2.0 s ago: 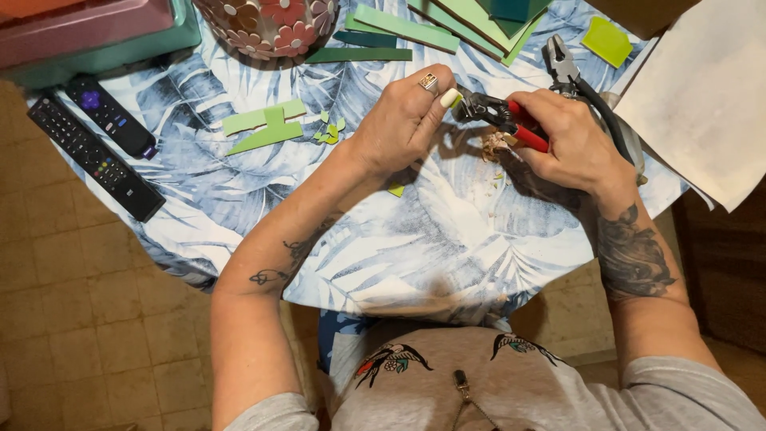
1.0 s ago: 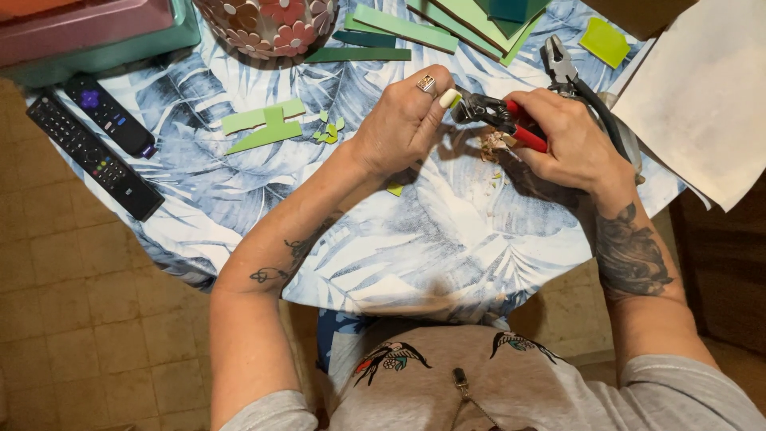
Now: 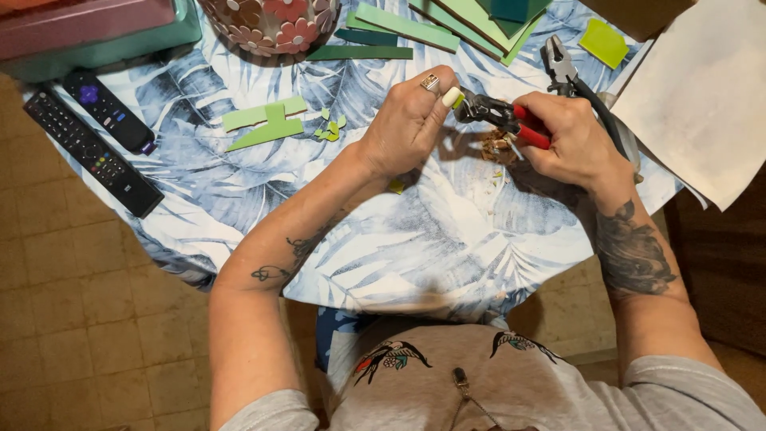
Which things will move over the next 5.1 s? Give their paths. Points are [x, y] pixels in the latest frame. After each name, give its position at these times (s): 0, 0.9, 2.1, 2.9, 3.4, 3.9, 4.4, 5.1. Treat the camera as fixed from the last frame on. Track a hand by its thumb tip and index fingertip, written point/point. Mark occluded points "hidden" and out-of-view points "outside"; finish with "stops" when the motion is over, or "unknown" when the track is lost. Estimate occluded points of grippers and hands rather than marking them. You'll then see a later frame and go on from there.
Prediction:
left hand: [452, 91]/[446, 106] [455, 93]/[448, 107] [444, 104]/[437, 110] [454, 95]/[452, 107] stops
right hand: [525, 139]/[522, 123] [521, 140]/[513, 108] [516, 145]/[504, 105] [520, 138]/[514, 108] [524, 143]/[514, 110] [523, 145]/[513, 100] stops

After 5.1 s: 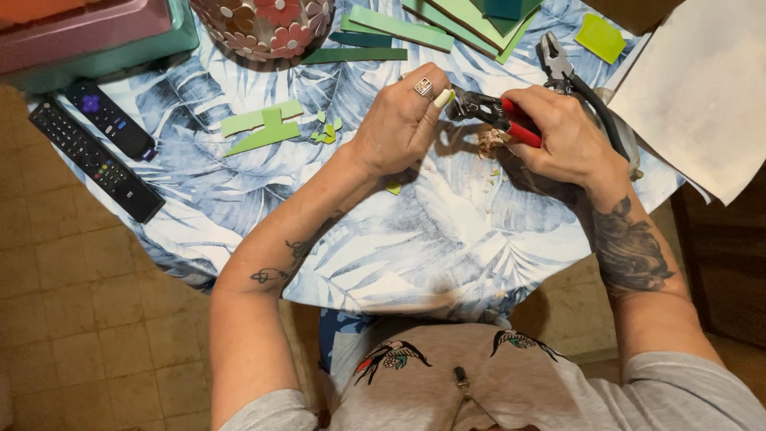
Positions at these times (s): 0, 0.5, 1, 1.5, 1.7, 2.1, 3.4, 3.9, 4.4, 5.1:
right hand: [513, 139]/[505, 101] [524, 145]/[508, 105] [525, 139]/[514, 115] [516, 144]/[502, 99] stops

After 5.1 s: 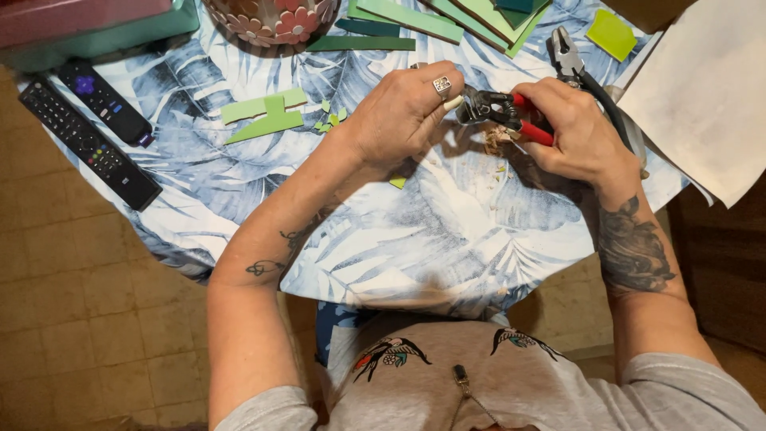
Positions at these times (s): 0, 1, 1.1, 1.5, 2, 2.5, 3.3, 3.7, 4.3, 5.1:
red-handled mosaic nippers: [502, 109] [538, 72] [534, 71] [537, 68] [531, 73] [526, 75] [519, 81] [521, 84] [519, 85] [513, 90]
small lime-green leaf-shaped glass piece: [462, 102] [477, 90] [475, 88] [475, 87] [451, 135] [451, 135] [451, 135] [451, 135] hidden hidden
left hand: [459, 100]/[448, 104] [470, 88]/[481, 93] [468, 85]/[481, 92] [468, 105]/[475, 96] [471, 106]/[477, 103] [416, 140]/[423, 151] [394, 159]/[403, 165] [397, 144]/[394, 155] [408, 154]/[412, 154] [396, 172]/[406, 153]
right hand: [528, 138]/[514, 94] [534, 104]/[545, 75] [534, 106]/[544, 78] [539, 109]/[548, 74] [534, 111]/[544, 71] [525, 103]/[540, 77] [531, 118]/[537, 75] [540, 121]/[541, 74] [538, 119]/[540, 78] [533, 117]/[533, 85]

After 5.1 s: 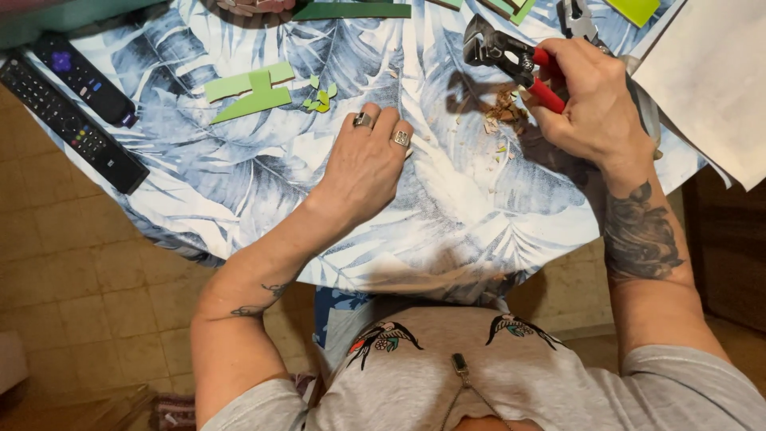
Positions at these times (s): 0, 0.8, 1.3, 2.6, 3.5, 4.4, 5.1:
red-handled mosaic nippers: [515, 62] [515, 59] [500, 70] stops
small lime-green leaf-shaped glass piece: hidden [453, 49] [453, 55] [432, 55] [434, 68] hidden [322, 79]
left hand: [389, 153]/[399, 133] [439, 53]/[445, 41] [443, 54]/[442, 40] [420, 59]/[431, 45] [435, 74]/[439, 58] [349, 83]/[354, 90] [374, 148]/[372, 120]
right hand: [536, 93]/[538, 57] [533, 95]/[537, 49] [528, 112]/[522, 60] [522, 105]/[520, 50] [513, 97]/[524, 52] stops

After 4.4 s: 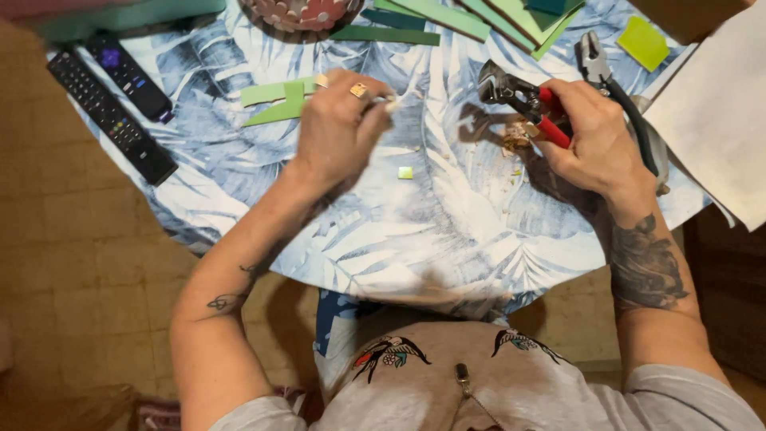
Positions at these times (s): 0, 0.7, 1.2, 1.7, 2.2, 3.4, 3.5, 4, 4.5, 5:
red-handled mosaic nippers: [525, 98] [526, 97] [526, 99] [521, 102] [517, 106] [512, 114] stops
small lime-green square glass piece: [406, 172] [406, 172] [429, 131] [458, 79] [469, 84] [466, 97] [466, 95] [468, 93] [470, 96] [468, 99]
left hand: [384, 102]/[388, 108] [399, 163]/[399, 137] [418, 184]/[426, 183] [456, 85]/[460, 68] [462, 82]/[469, 71] [458, 90]/[467, 63] [457, 87]/[468, 83] [459, 92]/[466, 82] [461, 94]/[467, 85] [457, 95]/[464, 89]
right hand: [534, 131]/[542, 88] [533, 130]/[546, 90] [535, 134]/[545, 91] [542, 138]/[543, 93] [529, 137]/[534, 100] [531, 151]/[529, 101] [531, 147]/[529, 100] [530, 147]/[529, 98] [525, 142]/[528, 103] [541, 145]/[537, 124]

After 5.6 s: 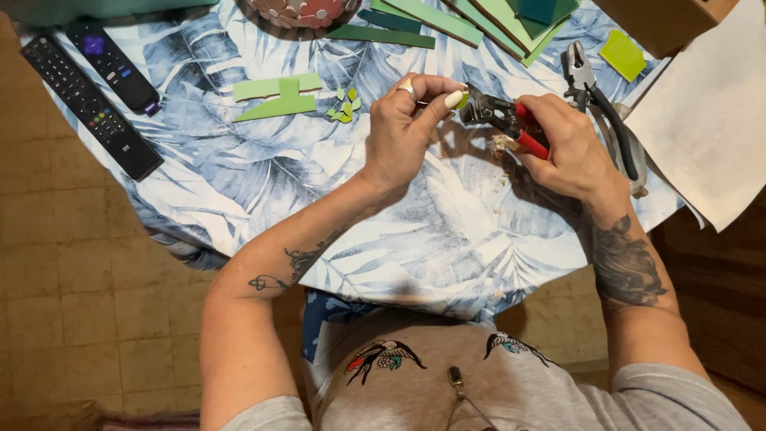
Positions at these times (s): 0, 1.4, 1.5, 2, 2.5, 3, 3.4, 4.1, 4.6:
red-handled mosaic nippers: [504, 116] [504, 123] [503, 123] [500, 128] [498, 129] [493, 135] [497, 131] stops
small lime-green square glass piece: [462, 101] [460, 109] [461, 109] [460, 112] [456, 115] [453, 125] [455, 118] stops
left hand: [454, 95]/[460, 93] [451, 102]/[465, 96] [445, 100]/[461, 91] [450, 113]/[437, 138] [445, 112]/[439, 127] [437, 131]/[434, 127] [446, 117]/[442, 120] [448, 115]/[442, 130] [448, 116]/[438, 137]
right hand: [519, 146]/[515, 103] [521, 152]/[515, 108] [519, 150]/[516, 108] [521, 158]/[511, 114] [520, 160]/[507, 117] [516, 164]/[503, 116] [522, 162]/[510, 112] [522, 159]/[510, 112] [530, 160]/[515, 125]

